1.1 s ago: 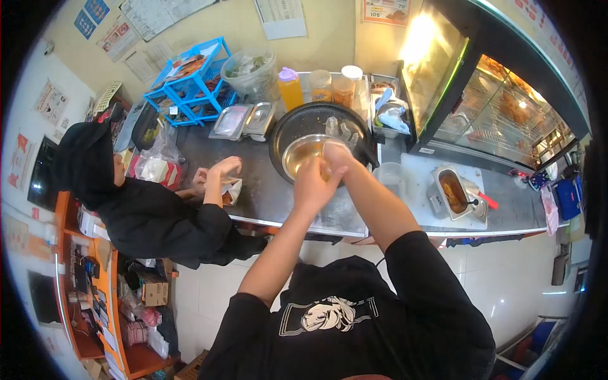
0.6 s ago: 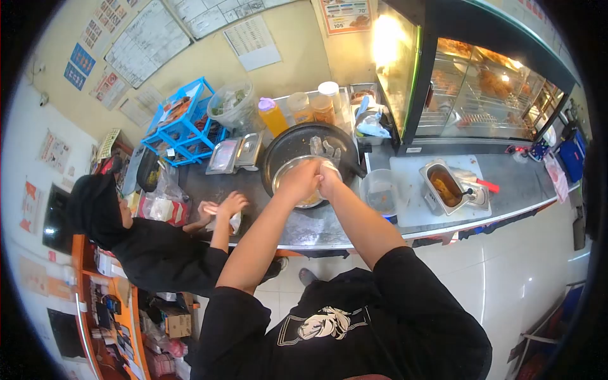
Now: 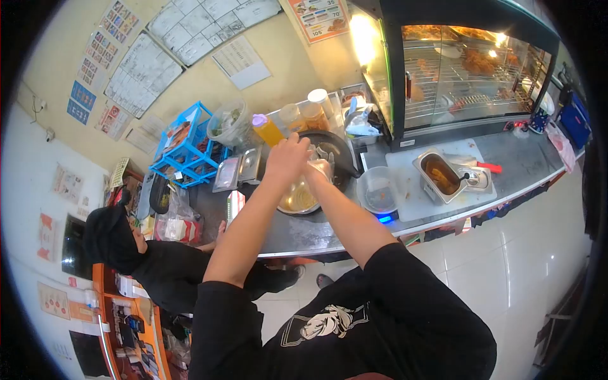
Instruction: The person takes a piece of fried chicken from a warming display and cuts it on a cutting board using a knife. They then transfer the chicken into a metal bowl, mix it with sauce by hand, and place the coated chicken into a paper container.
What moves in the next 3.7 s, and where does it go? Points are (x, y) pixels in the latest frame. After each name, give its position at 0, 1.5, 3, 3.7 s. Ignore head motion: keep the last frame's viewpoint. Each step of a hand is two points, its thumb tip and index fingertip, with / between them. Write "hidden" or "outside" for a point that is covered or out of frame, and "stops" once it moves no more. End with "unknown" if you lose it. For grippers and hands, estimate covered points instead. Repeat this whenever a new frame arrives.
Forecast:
round metal bowl: (298, 193) (298, 193) (294, 189) (355, 231)
sauce-stained clear plastic glove: (318, 165) (305, 157) (493, 267) hidden
left hand: (307, 153)/(303, 147) (270, 159)/(267, 167) (293, 213)/(295, 206) (364, 257)/(355, 243)
right hand: (297, 162)/(303, 160) (332, 140)/(326, 143) (510, 260)/(503, 260) (515, 85)/(518, 88)

